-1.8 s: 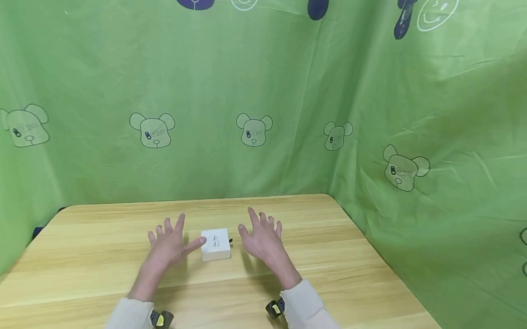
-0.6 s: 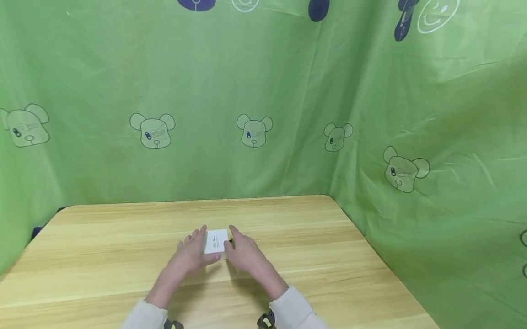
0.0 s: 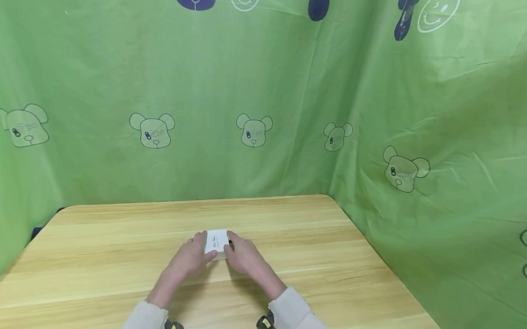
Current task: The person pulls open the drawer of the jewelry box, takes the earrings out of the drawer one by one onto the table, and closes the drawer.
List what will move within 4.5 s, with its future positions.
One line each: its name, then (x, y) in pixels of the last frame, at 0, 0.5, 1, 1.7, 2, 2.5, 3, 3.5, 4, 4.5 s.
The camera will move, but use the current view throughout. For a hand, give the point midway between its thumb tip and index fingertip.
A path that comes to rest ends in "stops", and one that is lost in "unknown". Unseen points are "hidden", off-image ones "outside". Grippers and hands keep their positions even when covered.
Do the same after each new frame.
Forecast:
white jewelry box: (216, 244) (216, 244) (217, 244) (217, 246) (217, 246) (218, 249) (219, 254) stops
left hand: (222, 239) (222, 240) (223, 240) (223, 244) (223, 244) (225, 248) (225, 255) (225, 259) (228, 254) (236, 249)
right hand: (240, 236) (240, 238) (241, 239) (241, 240) (240, 239) (241, 244) (243, 251) stops

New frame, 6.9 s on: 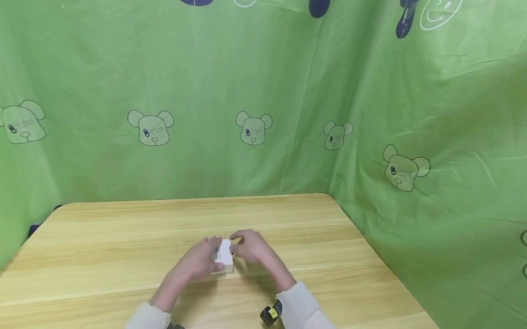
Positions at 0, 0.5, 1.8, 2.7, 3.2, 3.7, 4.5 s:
right hand: (244, 243) (245, 247) (247, 253) (250, 252) (252, 252) (256, 252) (264, 251)

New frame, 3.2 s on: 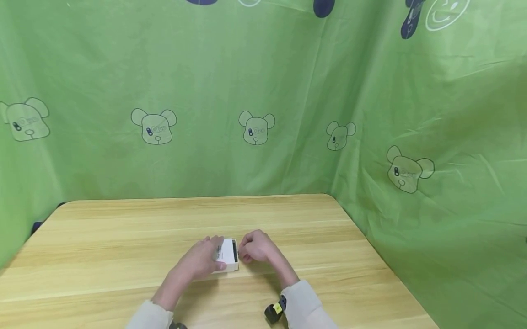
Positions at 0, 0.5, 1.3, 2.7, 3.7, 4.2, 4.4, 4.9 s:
right hand: (254, 252) (258, 252) (266, 251) (268, 252) (255, 247) (256, 254) stops

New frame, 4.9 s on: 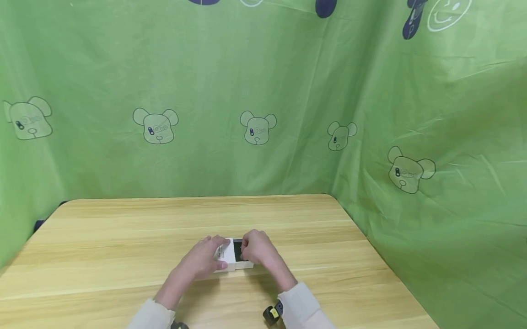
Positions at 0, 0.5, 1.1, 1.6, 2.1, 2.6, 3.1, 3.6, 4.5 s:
small earring: (243, 256) (242, 256) (242, 255) (242, 253) (242, 252) (246, 239) (251, 236) (255, 234) (264, 239)
right hand: (256, 255) (257, 253) (258, 252) (258, 249) (256, 249) (260, 237) (265, 234) (269, 233) (279, 237)

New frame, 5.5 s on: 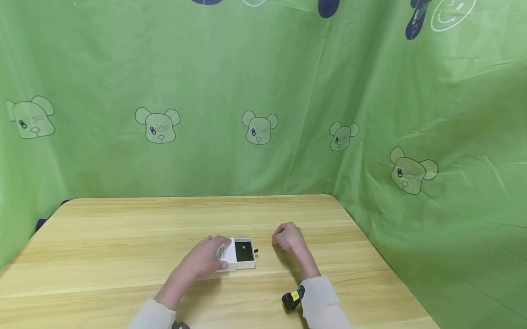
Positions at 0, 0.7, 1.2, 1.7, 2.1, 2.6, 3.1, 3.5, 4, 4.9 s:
right hand: (287, 239) (287, 240) (288, 240) (289, 241) (289, 241) (288, 240) (286, 236) (282, 234) (273, 235) (266, 237)

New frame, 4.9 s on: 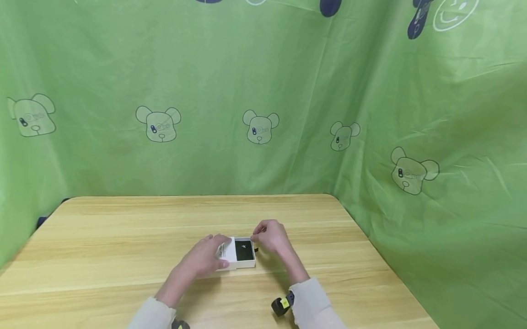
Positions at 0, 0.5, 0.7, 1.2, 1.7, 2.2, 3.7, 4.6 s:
right hand: (266, 236) (262, 240) (260, 239) (256, 242) (254, 245) (253, 245) (254, 247) (257, 248)

